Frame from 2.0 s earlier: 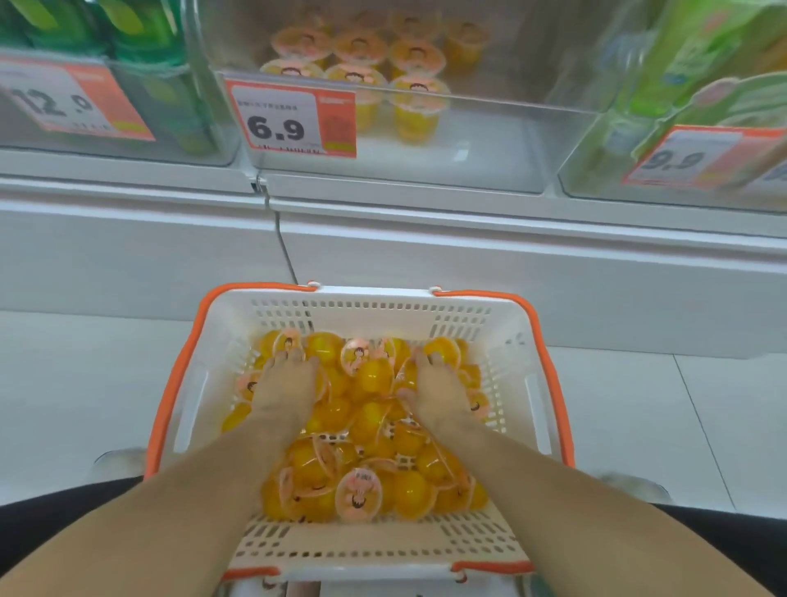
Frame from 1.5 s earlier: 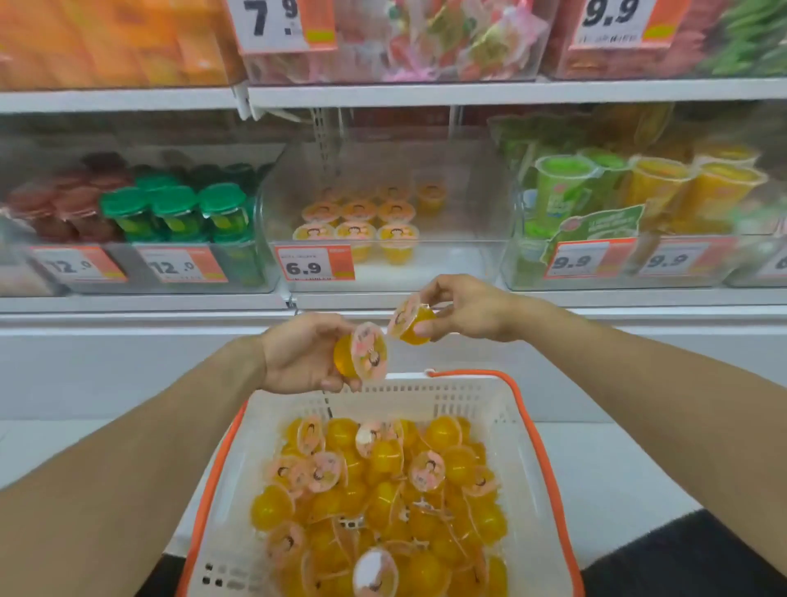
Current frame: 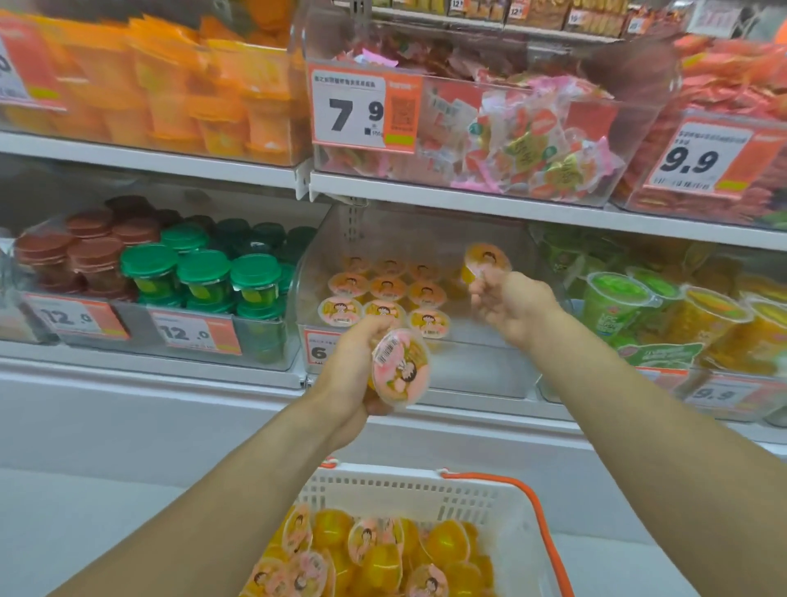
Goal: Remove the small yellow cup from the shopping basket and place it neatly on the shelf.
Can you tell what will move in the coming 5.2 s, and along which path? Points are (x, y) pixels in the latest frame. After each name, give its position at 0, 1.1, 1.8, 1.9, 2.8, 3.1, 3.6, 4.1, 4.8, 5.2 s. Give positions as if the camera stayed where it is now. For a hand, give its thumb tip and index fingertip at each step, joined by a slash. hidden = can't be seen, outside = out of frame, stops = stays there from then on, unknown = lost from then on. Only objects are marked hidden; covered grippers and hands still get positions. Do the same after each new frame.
small yellow jelly cup: (484, 265) (463, 297) stops
small yellow jelly cup: (400, 367) (425, 320) (491, 287) (485, 303) (469, 324) stops
small yellow jelly cup: outside outside outside outside outside outside outside outside outside (407, 540)
small yellow jelly cup: hidden hidden hidden hidden hidden hidden hidden hidden outside (347, 578)
left hand: (394, 323)/(407, 350) (425, 293)/(422, 288) (444, 352)/(439, 315) (445, 366)/(439, 329) (444, 360)/(436, 332) (422, 353)/(430, 357) outside outside outside (337, 586)/(341, 583)
right hand: (480, 275)/(477, 276) (459, 284)/(455, 320) (505, 301)/(509, 293) (499, 311)/(502, 304) (475, 326)/(492, 328) (477, 299)/(474, 302) outside outside outside (410, 550)/(414, 558)

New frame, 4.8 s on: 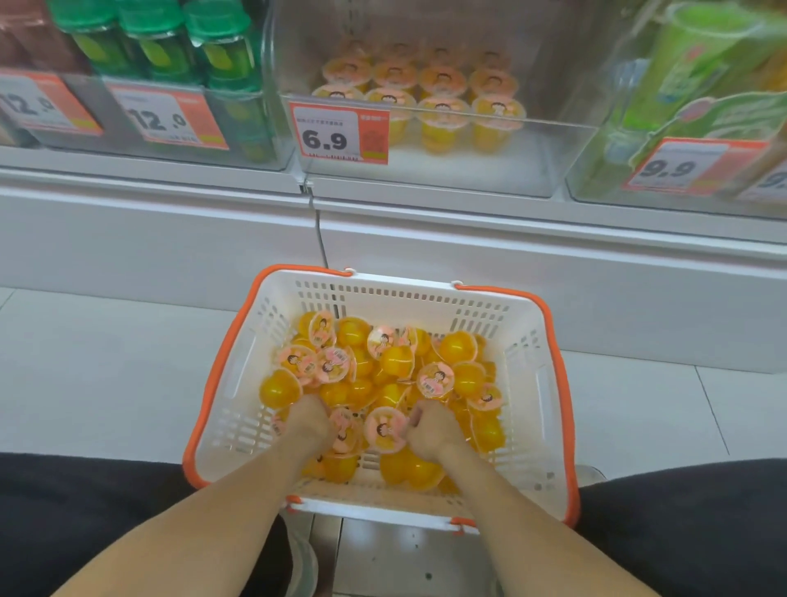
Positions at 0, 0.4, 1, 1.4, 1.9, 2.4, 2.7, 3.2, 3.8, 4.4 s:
small yellow jelly cup: (386, 428) (413, 333) (423, 238) (374, 202) (335, 32) hidden hidden hidden hidden hidden
small yellow jelly cup: (343, 431) (360, 362) (367, 295) (328, 265) (319, 217) (310, 234) (313, 218) (360, 189) (378, 79) (396, 132)
left hand: (330, 423)/(327, 421) (351, 366)/(356, 367) (384, 220)/(419, 275) (384, 194)/(378, 201) (335, 149)/(358, 184) (325, 169)/(352, 208) (315, 167)/(353, 198) (376, 142)/(362, 158) (321, 81)/(334, 93) (333, 143)/(325, 117)
right hand: (401, 418)/(413, 422) (418, 342)/(422, 350) (413, 259)/(431, 245) (382, 173)/(388, 165) (340, 3)/(353, 6) (335, 104)/(340, 109) (326, 49)/(351, 96) (384, 181)/(387, 157) (394, 65)/(413, 53) (415, 97)/(404, 109)

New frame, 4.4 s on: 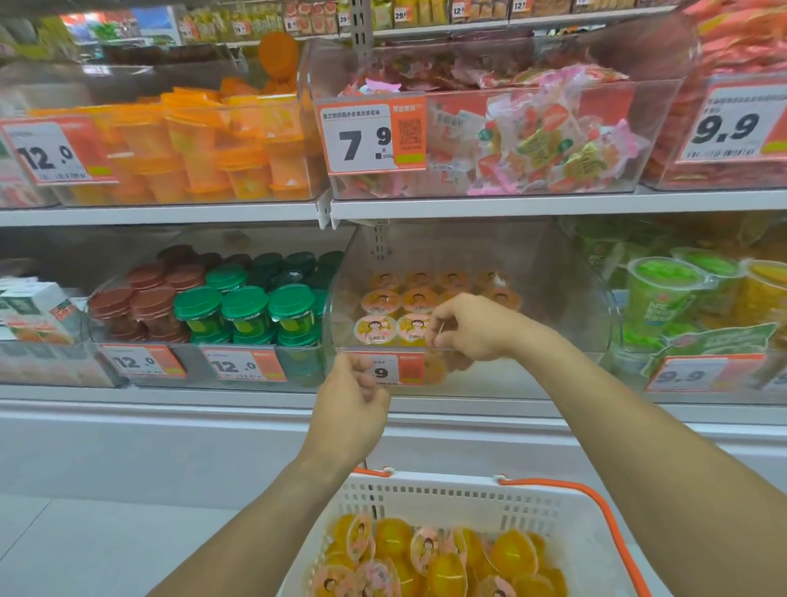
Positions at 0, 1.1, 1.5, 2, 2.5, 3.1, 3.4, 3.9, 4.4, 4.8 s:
small yellow jelly cup: outside outside outside outside outside (429, 541) (433, 421) (453, 355) (471, 353) (469, 367)
small yellow jelly cup: hidden hidden hidden hidden hidden (369, 542) (362, 441) (421, 421) (421, 431) (420, 435)
left hand: (379, 383)/(372, 364) (380, 387)/(374, 376) (387, 398)/(378, 388) (388, 547)/(382, 555) outside/(330, 589) (369, 516)/(381, 512) (369, 383)/(405, 420) (454, 383)/(439, 380) (437, 413)/(423, 410) (441, 415)/(423, 410)
right hand: (442, 336)/(435, 347) (447, 341)/(430, 346) (436, 318)/(445, 330) (463, 543)/(462, 548) outside (440, 545)/(438, 540) (450, 439)/(453, 422) (470, 324)/(468, 331) (479, 328)/(481, 334) (476, 333)/(485, 347)

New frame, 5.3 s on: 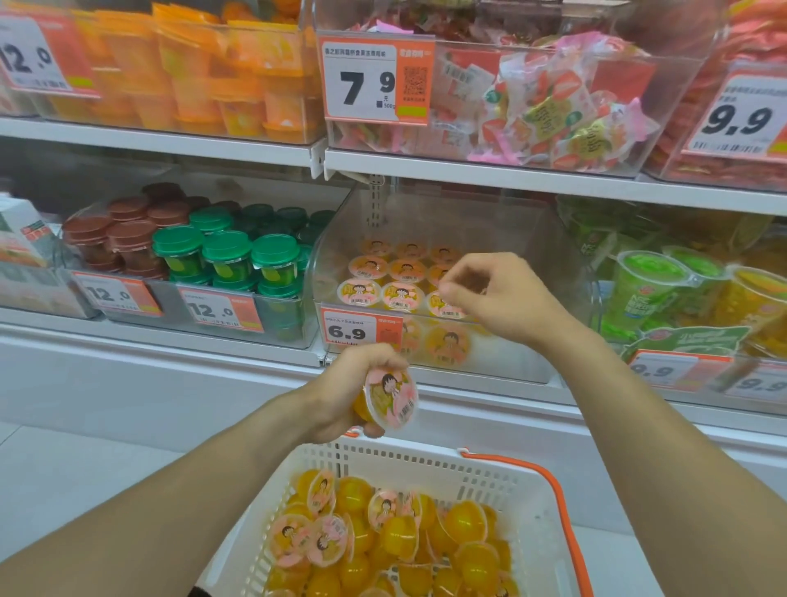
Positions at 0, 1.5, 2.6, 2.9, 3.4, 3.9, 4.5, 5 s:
small yellow jelly cup: (387, 396) (497, 349) stops
small yellow jelly cup: hidden hidden (400, 535) (398, 534) (407, 529) (402, 423) (428, 334) (450, 301)
small yellow jelly cup: outside outside outside outside (360, 570) (398, 487) (392, 397) (401, 354)
left hand: (407, 368)/(415, 383) (392, 344)/(403, 354) outside/(359, 595) outside (356, 536)/(372, 542) (396, 401)/(426, 428) (414, 295)/(449, 354) (431, 293)/(435, 333)
right hand: (440, 286)/(439, 292) (503, 306)/(523, 335) (432, 557)/(446, 563) (411, 538)/(420, 549) (431, 528)/(430, 529) (419, 420)/(420, 420) (440, 331)/(439, 305) (476, 296)/(482, 300)

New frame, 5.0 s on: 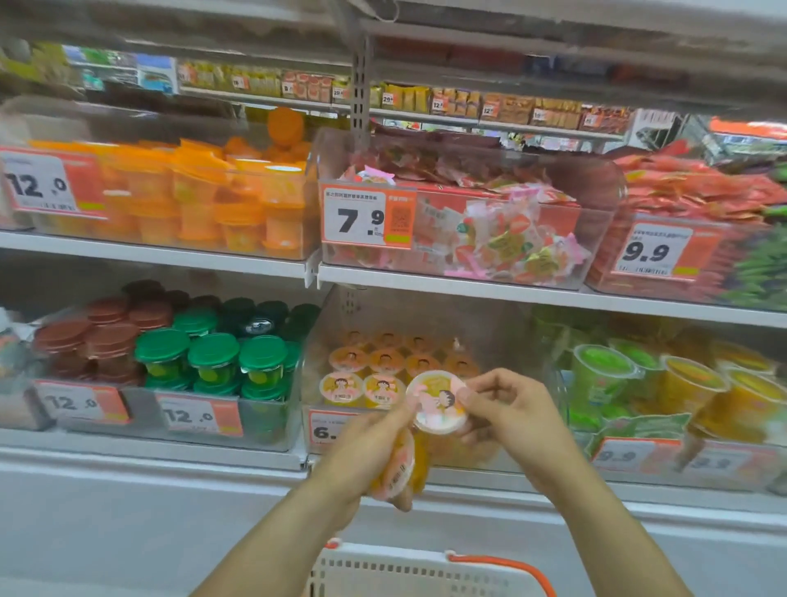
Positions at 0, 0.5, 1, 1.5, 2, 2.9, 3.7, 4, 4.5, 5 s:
small yellow jelly cup: (438, 401) (481, 343) (482, 330) hidden hidden hidden hidden hidden hidden hidden
small yellow jelly cup: (401, 464) (384, 437) (387, 409) (411, 407) (438, 432) (487, 360) (489, 372) stops
left hand: (420, 396)/(425, 433) (408, 396)/(411, 419) (399, 392)/(396, 403) (409, 399)/(413, 400) (434, 407)/(448, 406) (398, 397)/(402, 410) (416, 445)/(415, 458) outside outside outside
right hand: (460, 394)/(465, 397) (478, 333)/(493, 333) (480, 323)/(491, 329) (482, 344)/(486, 346) (450, 403)/(446, 398) (494, 351)/(497, 338) (461, 426)/(455, 422) outside outside outside

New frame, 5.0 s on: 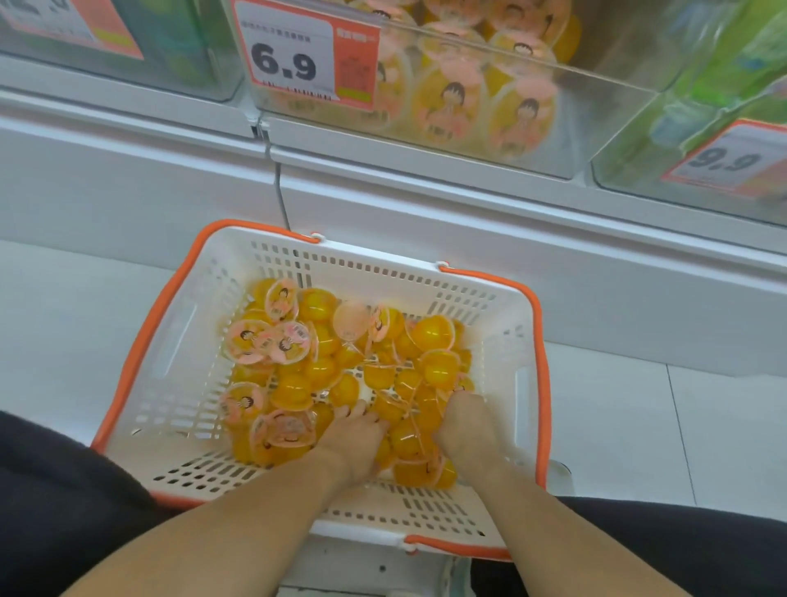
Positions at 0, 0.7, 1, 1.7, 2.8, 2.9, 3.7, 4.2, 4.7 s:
small yellow jelly cup: hidden (441, 280) (484, 156) (449, 171) (571, 15) (569, 31) (576, 60) (591, 6) (591, 6)
small yellow jelly cup: (379, 450) (388, 347) (392, 248) (342, 212) (399, 179) (395, 183) (409, 197) (424, 158) (516, 106)
left hand: (382, 458)/(386, 424) (390, 326)/(421, 346) (501, 156)/(483, 223) (429, 189)/(432, 180) (422, 100)/(427, 142) (421, 105)/(425, 142) (451, 128)/(445, 155) (473, 126)/(455, 136) (482, 161)/(485, 92)
right hand: (454, 428)/(448, 428) (473, 288)/(473, 267) (507, 180)/(515, 182) (500, 130)/(503, 147) outside outside/(611, 5) (579, 32)/(590, 57) (459, 130)/(447, 105) (563, 71)/(582, 80)

